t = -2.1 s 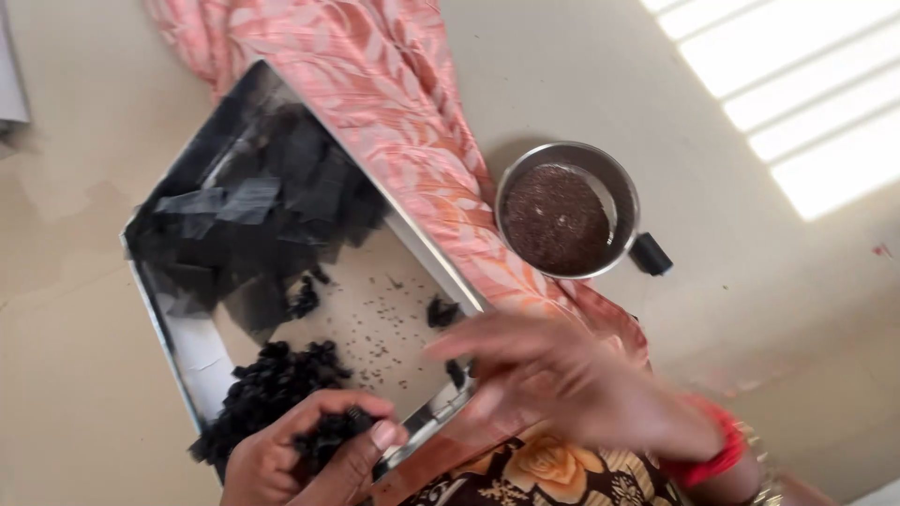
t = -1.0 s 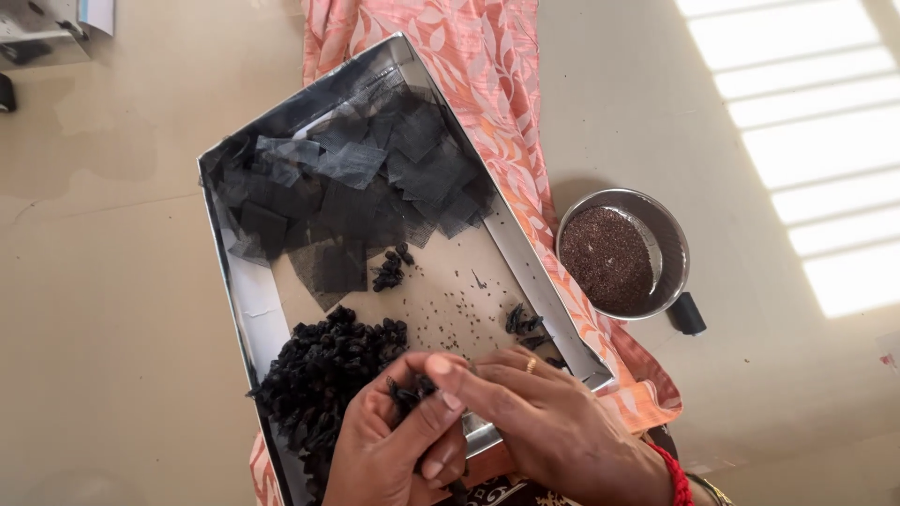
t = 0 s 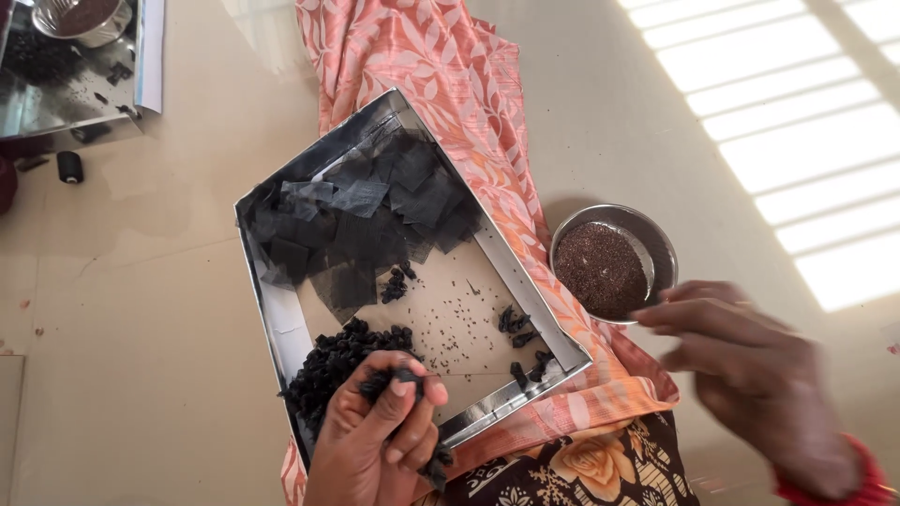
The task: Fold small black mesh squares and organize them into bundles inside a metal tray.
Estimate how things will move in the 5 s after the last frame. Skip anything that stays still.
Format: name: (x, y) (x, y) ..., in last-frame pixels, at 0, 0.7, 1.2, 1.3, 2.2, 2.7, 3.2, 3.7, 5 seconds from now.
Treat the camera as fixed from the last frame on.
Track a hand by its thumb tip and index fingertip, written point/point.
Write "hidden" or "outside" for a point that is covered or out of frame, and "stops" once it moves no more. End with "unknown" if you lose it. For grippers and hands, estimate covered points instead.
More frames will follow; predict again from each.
string of tied black mesh buds: (392, 385) (429, 383) (438, 380) (434, 385) (399, 378) (303, 344) (278, 366) (366, 377) (447, 413)
left hand: (405, 379)/(414, 371) (444, 375)/(447, 368) (455, 376)/(460, 368) (456, 377)/(462, 373) (420, 380)/(435, 373) (305, 331)/(314, 320) (284, 356)/(308, 343) (383, 372)/(395, 362) (481, 406)/(482, 404)
right hand: (668, 356)/(668, 361) (483, 412)/(479, 379) (488, 400)/(480, 372) (485, 397)/(483, 377) (525, 382)/(497, 356) (536, 425)/(520, 430) (444, 435)/(414, 379) (616, 311)/(601, 327) (626, 269)/(612, 255)

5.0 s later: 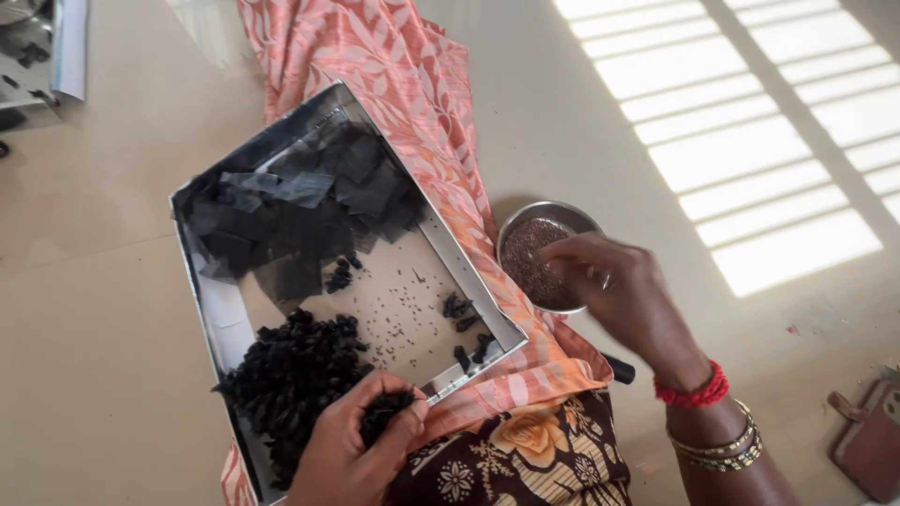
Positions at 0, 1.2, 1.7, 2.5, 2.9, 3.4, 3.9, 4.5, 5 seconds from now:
string of tied black mesh buds: (385, 416) (373, 365) (362, 359) (339, 364) (345, 374) (355, 382) (352, 380) (366, 392) (349, 377)
left hand: (419, 407)/(421, 405) (410, 356)/(418, 356) (389, 352)/(394, 349) (367, 363)/(365, 353) (381, 367)/(383, 360) (389, 379)/(394, 364) (381, 373)/(385, 361) (395, 390)/(395, 376) (369, 366)/(376, 358)
right hand: (559, 269)/(546, 256) (423, 369)/(410, 352) (420, 362)/(411, 347) (395, 394)/(386, 381) (429, 368)/(422, 385) (444, 339)/(435, 350) (429, 419)/(425, 426) (457, 365)/(443, 360) (424, 425)/(383, 379)

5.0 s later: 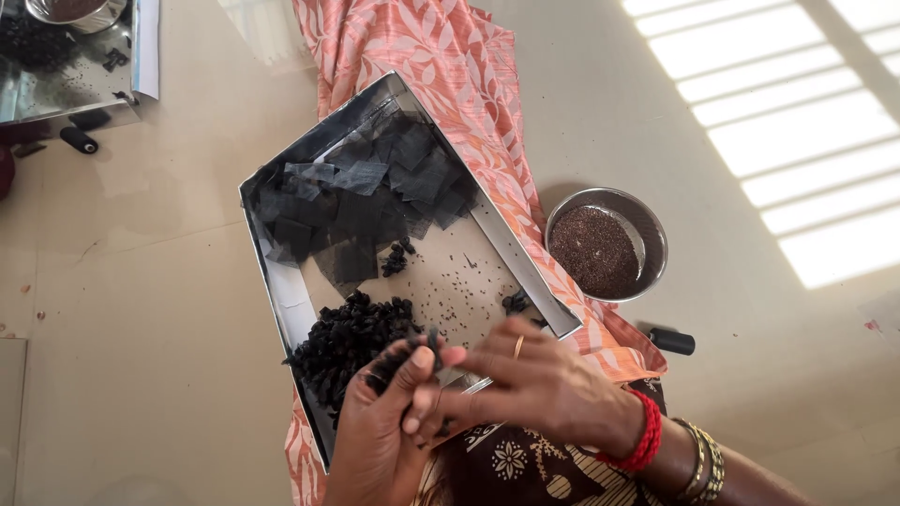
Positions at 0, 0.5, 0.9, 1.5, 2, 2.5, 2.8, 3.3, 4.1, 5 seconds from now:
string of tied black mesh buds: (399, 363) (371, 371) (413, 381) (398, 374) (389, 373) (387, 376) (437, 401) (422, 394) (415, 355) (411, 350)
left hand: (419, 353)/(425, 346) (401, 355)/(410, 349) (450, 372)/(456, 367) (447, 371)/(449, 362) (415, 360)/(428, 355) (430, 364)/(421, 362) (464, 399)/(460, 391) (451, 391)/(456, 392) (450, 346)/(459, 349) (442, 342)/(447, 337)
right hand: (474, 412)/(435, 366) (698, 298)/(658, 304) (500, 392)/(457, 335) (464, 391)/(429, 335) (592, 333)/(554, 331) (650, 340)/(625, 342) (569, 275)/(549, 258) (537, 324)/(520, 317) (477, 366)/(455, 350) (466, 355)/(454, 342)

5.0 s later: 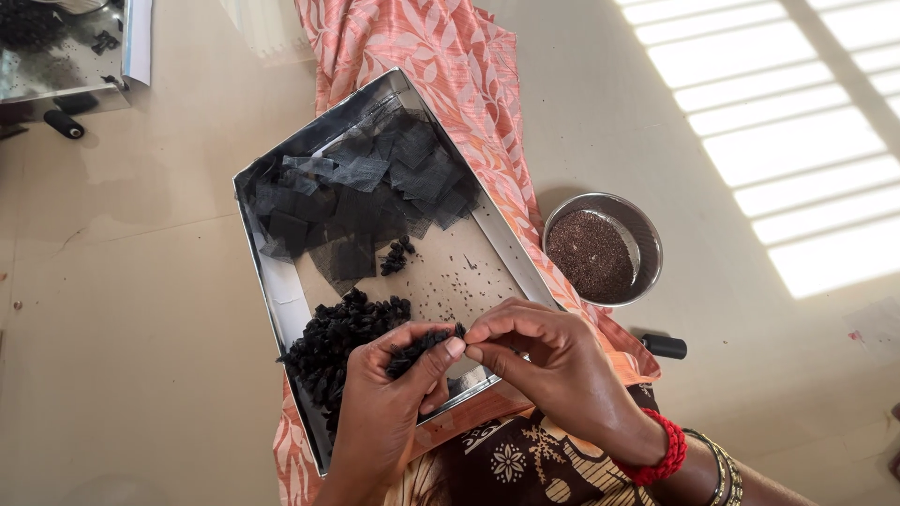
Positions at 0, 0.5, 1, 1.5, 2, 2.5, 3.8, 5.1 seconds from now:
string of tied black mesh buds: (420, 350) (421, 348) (424, 348) (443, 361) (444, 366) (437, 361) (429, 370) (388, 355)
left hand: (453, 342)/(457, 338) (450, 351)/(442, 348) (457, 347)/(457, 341) (470, 361)/(470, 349) (463, 362)/(468, 348) (465, 359)/(464, 349) (462, 359)/(469, 355) (403, 348)/(414, 343)
right hand: (477, 356)/(465, 342) (471, 375)/(454, 346) (484, 390)/(470, 393) (525, 316)/(499, 312) (511, 351)/(484, 343) (535, 333)/(530, 319) (580, 345)/(544, 295) (655, 329)/(637, 327)

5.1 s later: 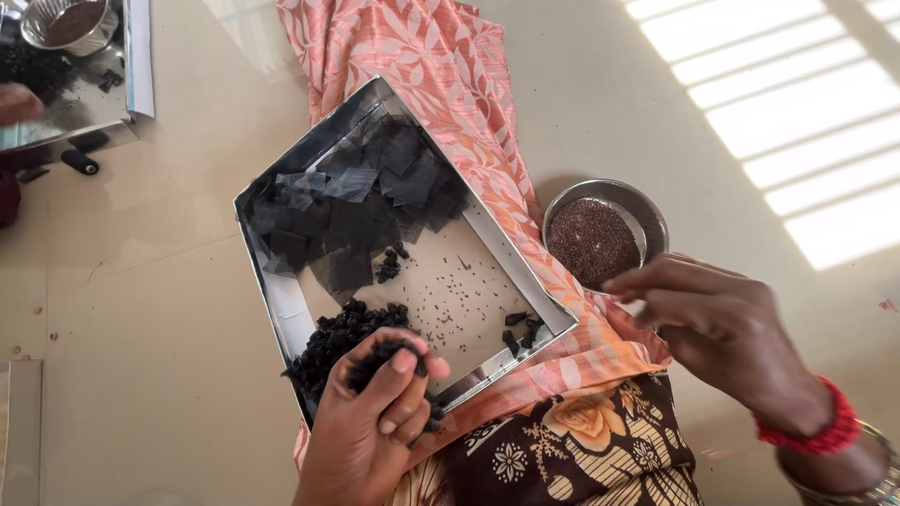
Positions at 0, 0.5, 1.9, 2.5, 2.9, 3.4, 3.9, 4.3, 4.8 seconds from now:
string of tied black mesh buds: (384, 363) (405, 381) (418, 366) (416, 361) (410, 357) (414, 356) (416, 365) (430, 371) (417, 370)
left hand: (398, 356)/(410, 349) (437, 379)/(434, 375) (453, 357)/(465, 352) (453, 357)/(459, 352) (440, 354)/(440, 353) (444, 350)/(446, 342) (441, 351)/(443, 350) (449, 369)/(457, 359) (442, 358)/(444, 356)
right hand: (656, 319)/(635, 318) (664, 324)/(640, 310) (468, 369)/(449, 351) (466, 354)/(459, 292) (471, 371)/(445, 313) (485, 382)/(469, 388) (505, 325)/(488, 329) (482, 362)/(470, 350) (504, 348)/(480, 322)

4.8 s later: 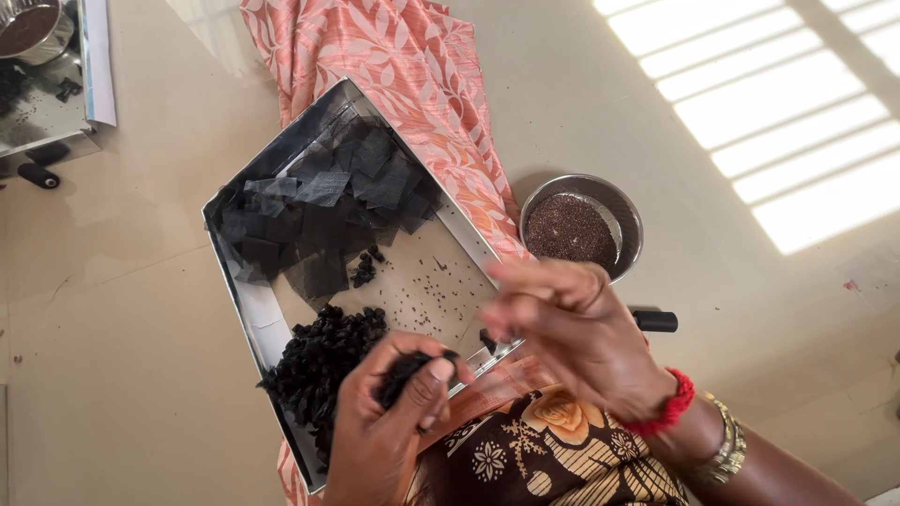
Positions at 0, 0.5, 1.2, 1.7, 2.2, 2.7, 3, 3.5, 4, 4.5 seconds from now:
string of tied black mesh buds: (411, 375) (402, 368) (386, 377) (393, 373) (382, 365) (364, 378) (339, 394) (439, 427) (379, 406) (393, 388)
small folded black mesh bud: (487, 340) (487, 340) (487, 340) (487, 340) (487, 340) (487, 340) (487, 340) (487, 340) (444, 318) (421, 361)
left hand: (436, 362)/(438, 359) (415, 354)/(426, 347) (416, 362)/(428, 359) (428, 362)/(425, 361) (412, 353)/(415, 346) (382, 358)/(396, 353) (369, 385)/(376, 378) (473, 423)/(469, 415) (382, 365)/(394, 366) (428, 374)/(434, 361)
right hand: (499, 349)/(475, 324) (470, 405)/(431, 373) (573, 315)/(552, 283) (526, 359)/(498, 334) (452, 401)/(416, 333) (615, 319)/(584, 330) (682, 375)/(662, 383) (541, 331)/(489, 324) (476, 331)/(466, 324) (448, 370)/(439, 364)

